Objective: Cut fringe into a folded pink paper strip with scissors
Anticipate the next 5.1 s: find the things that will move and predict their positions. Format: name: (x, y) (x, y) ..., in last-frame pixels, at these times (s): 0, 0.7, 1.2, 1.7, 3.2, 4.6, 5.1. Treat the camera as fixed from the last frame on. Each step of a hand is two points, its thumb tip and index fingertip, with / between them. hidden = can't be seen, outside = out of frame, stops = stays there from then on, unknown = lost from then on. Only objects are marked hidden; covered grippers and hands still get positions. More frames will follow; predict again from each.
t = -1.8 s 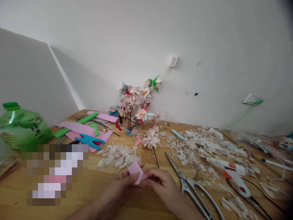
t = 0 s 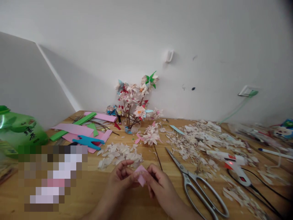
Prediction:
small pink paper strip: (141, 175) (141, 174) (141, 173) (141, 171) (141, 172) (133, 166) (135, 165)
large silver scissors: (189, 175) (189, 175) (189, 175) (189, 175) (189, 175) (189, 175) (209, 185)
left hand: (139, 173)/(133, 164) (140, 173)/(132, 162) (139, 172)/(128, 163) (138, 171)/(126, 165) (138, 170)/(129, 166) (137, 165)/(136, 166) (140, 166)/(136, 165)
right hand: (143, 171)/(146, 180) (144, 171)/(146, 180) (142, 172)/(143, 178) (144, 170)/(149, 178) (144, 171)/(146, 178) (203, 191)/(198, 181) (208, 185)/(204, 184)

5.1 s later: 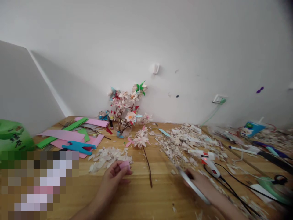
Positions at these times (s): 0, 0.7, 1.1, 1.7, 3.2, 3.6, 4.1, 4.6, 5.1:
small pink paper strip: (125, 166) (117, 160) (119, 164) (122, 171) stops
large silver scissors: (187, 178) (157, 169) (151, 160) (149, 171) stops
left hand: (130, 166)/(127, 165) (121, 160)/(123, 159) (123, 163)/(126, 160) (125, 172)/(129, 168) (127, 173)/(128, 173) (127, 173)/(130, 171) (126, 173)/(128, 170) (126, 173)/(129, 170) (127, 173)/(128, 173)
right hand: (187, 179)/(185, 179) (160, 182)/(161, 179) (155, 182)/(157, 158) (157, 192)/(153, 173) (153, 203)/(154, 181) (156, 204)/(154, 180) (158, 199)/(155, 182) (157, 200)/(153, 179) (155, 204)/(154, 181)

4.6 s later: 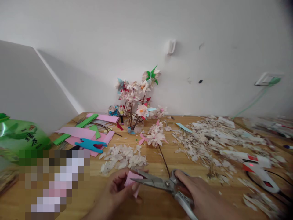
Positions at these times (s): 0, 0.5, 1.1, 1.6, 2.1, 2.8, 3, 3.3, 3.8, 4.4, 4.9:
right hand: (182, 218)/(174, 187) outside/(176, 191) outside/(176, 189) outside/(175, 187) outside/(176, 188) outside/(178, 189) outside/(177, 188) outside/(175, 185) outside/(178, 191) outside/(179, 191) outside/(177, 188)

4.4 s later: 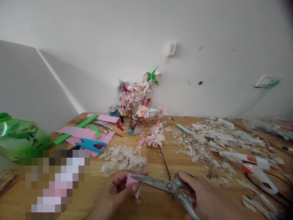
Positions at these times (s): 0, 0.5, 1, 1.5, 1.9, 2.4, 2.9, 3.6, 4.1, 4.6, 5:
small pink paper strip: (134, 183) (134, 181) (134, 183) (134, 184) (135, 181) (135, 183) (135, 180) (135, 182) (135, 181) (135, 178) (133, 175)
left hand: (140, 184)/(143, 181) (139, 181)/(141, 182) (140, 185)/(143, 182) (141, 184)/(144, 181) (140, 183)/(141, 181) (141, 183)/(144, 181) (140, 182)/(142, 181) (140, 182)/(142, 185) (141, 183)/(144, 178) (140, 179)/(144, 176) (139, 176)/(143, 173)
right hand: outside/(179, 191) outside/(177, 189) outside/(176, 189) outside/(179, 191) outside/(176, 189) outside/(177, 191) outside/(175, 185) outside/(178, 191) outside/(180, 189) outside/(180, 189) (185, 208)/(177, 187)

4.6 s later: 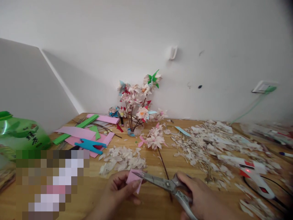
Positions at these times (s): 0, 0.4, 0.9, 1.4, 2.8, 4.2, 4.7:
right hand: outside/(178, 192) (183, 211)/(176, 190) (181, 215)/(173, 189) outside/(172, 190) outside/(172, 188) outside/(174, 190) outside/(175, 191)

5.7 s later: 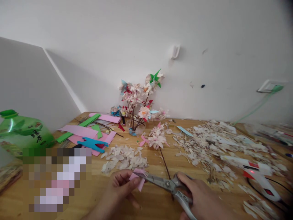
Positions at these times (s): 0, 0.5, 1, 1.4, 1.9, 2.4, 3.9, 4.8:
right hand: outside/(180, 195) outside/(174, 188) outside/(178, 192) outside/(179, 191) outside/(174, 185) outside/(174, 190) outside/(175, 189) outside/(173, 185)

